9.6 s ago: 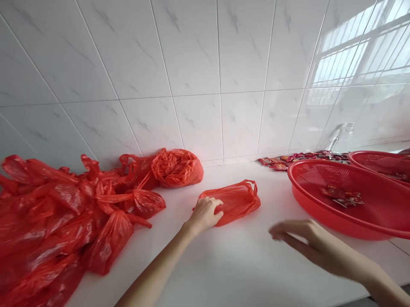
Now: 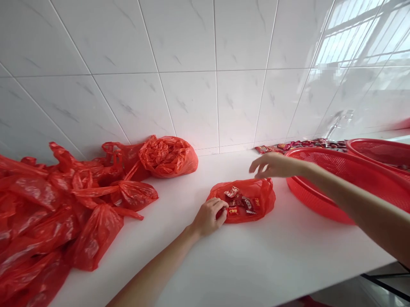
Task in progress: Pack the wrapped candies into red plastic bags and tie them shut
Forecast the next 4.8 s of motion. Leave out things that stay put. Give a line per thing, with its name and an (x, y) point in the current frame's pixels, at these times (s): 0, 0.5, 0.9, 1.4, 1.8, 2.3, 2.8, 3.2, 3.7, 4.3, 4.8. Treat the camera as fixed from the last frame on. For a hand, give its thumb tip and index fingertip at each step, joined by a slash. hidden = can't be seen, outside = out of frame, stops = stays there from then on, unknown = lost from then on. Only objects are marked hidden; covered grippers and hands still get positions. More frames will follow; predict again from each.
open red plastic bag: (243, 200) (242, 199) (243, 200) (242, 200) (240, 201) (231, 198) (231, 197) (232, 198) (232, 196) (234, 194) (234, 194)
handful of wrapped candies: (240, 203) (240, 203) (240, 203) (240, 203) (240, 203) (231, 201) stops
red and white patterned candy: (232, 193) (232, 193) (232, 193) (232, 193) (232, 193) (232, 193) (232, 193) (232, 193) (227, 187) (231, 180) (238, 169)
left hand: (224, 210)/(228, 211) (224, 210)/(230, 210) (224, 210)/(230, 212) (224, 210)/(232, 208) (220, 214)/(228, 199) (214, 210)/(220, 187) (222, 198)/(226, 190) (222, 204)/(226, 188) (227, 193)/(228, 187) (229, 189)/(230, 188) (233, 186)/(230, 181)

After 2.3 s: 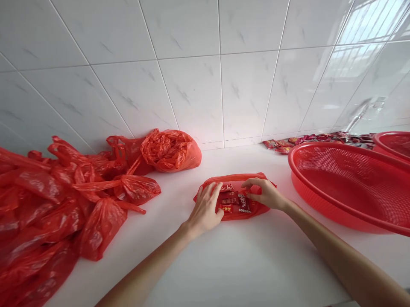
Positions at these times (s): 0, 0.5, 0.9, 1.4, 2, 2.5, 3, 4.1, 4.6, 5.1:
red and white patterned candy: (227, 188) (227, 188) (227, 188) (228, 187) (225, 190) (233, 178) (229, 173) hidden hidden hidden
left hand: (217, 207)/(224, 183) (225, 195)/(229, 186) (225, 202)/(230, 184) (231, 191)/(233, 184) (231, 188)/(233, 187) (236, 186)/(233, 179) (234, 182)/(238, 187) (235, 182)/(242, 185) (237, 185)/(245, 188) (240, 185)/(247, 192)
right hand: (247, 193)/(243, 190) (241, 209)/(235, 195) (249, 194)/(245, 196) (243, 196)/(233, 186) (239, 193)/(235, 186) (248, 186)/(244, 186) (249, 184)/(249, 195) (251, 186)/(253, 201) (249, 193)/(255, 204) (251, 191)/(258, 201)

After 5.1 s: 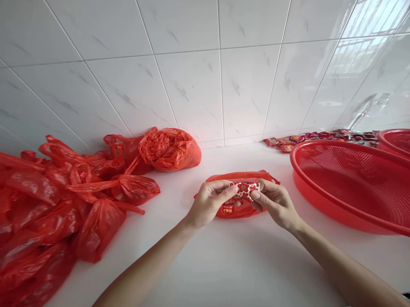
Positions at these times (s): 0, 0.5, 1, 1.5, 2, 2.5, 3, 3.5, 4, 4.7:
left hand: (241, 185)/(248, 192) (236, 182)/(245, 191) (235, 182)/(240, 195) (236, 190)/(235, 183) (238, 191)/(237, 180) (239, 194)/(239, 185) (247, 197)/(251, 192) (244, 194)/(248, 188) (228, 196)/(235, 190) (234, 209)/(236, 192)
right hand: (252, 192)/(259, 202) (249, 195)/(249, 202) (250, 193)/(253, 202) (256, 181)/(250, 184) (249, 189)/(259, 200) (250, 189)/(256, 198) (250, 191)/(256, 200) (247, 191)/(255, 202) (251, 189)/(249, 187) (261, 204)/(265, 198)

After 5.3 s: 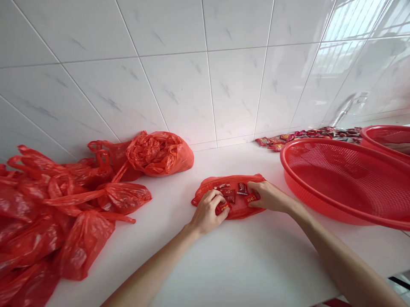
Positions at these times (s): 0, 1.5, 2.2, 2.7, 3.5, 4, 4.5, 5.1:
small red candy with gold lettering: (224, 206) (229, 202) (229, 204) (226, 198) stops
left hand: (227, 208)/(227, 206) (229, 201)/(231, 202) (229, 202)/(227, 213) (225, 201)/(230, 197) (229, 202)/(228, 191) (231, 202)/(231, 204) stops
right hand: (252, 202)/(257, 198) (233, 201)/(242, 208) (233, 200)/(243, 207) (233, 196)/(237, 208) (232, 198)/(238, 202) (231, 200)/(236, 204) (229, 203)/(234, 205) (231, 201)/(235, 208)

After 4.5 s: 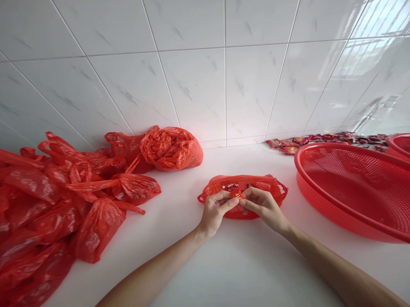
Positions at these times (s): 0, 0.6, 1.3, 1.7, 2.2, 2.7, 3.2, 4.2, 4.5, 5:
small red candy with gold lettering: (238, 195) (239, 196) (239, 201) (239, 197) (244, 189) hidden hidden hidden hidden hidden
dark red candy with flower print: hidden hidden hidden (236, 202) (236, 202) (238, 197) (237, 197) (237, 195) stops
left hand: (240, 198)/(240, 200) (239, 199)/(242, 201) (236, 194)/(237, 202) (233, 192)/(238, 193) (230, 203)/(235, 190) (230, 202)/(235, 185) (230, 189)/(233, 198) (234, 191)/(236, 194) (234, 192)/(236, 197) (240, 199)/(241, 194)
right hand: (240, 202)/(243, 204) (241, 200)/(244, 208) (238, 205)/(251, 213) (243, 195)/(249, 206) (247, 193)/(245, 191) (243, 205)/(237, 191) (243, 194)/(244, 195) (244, 194)/(245, 202) (245, 193)/(251, 204) (245, 192)/(250, 202)

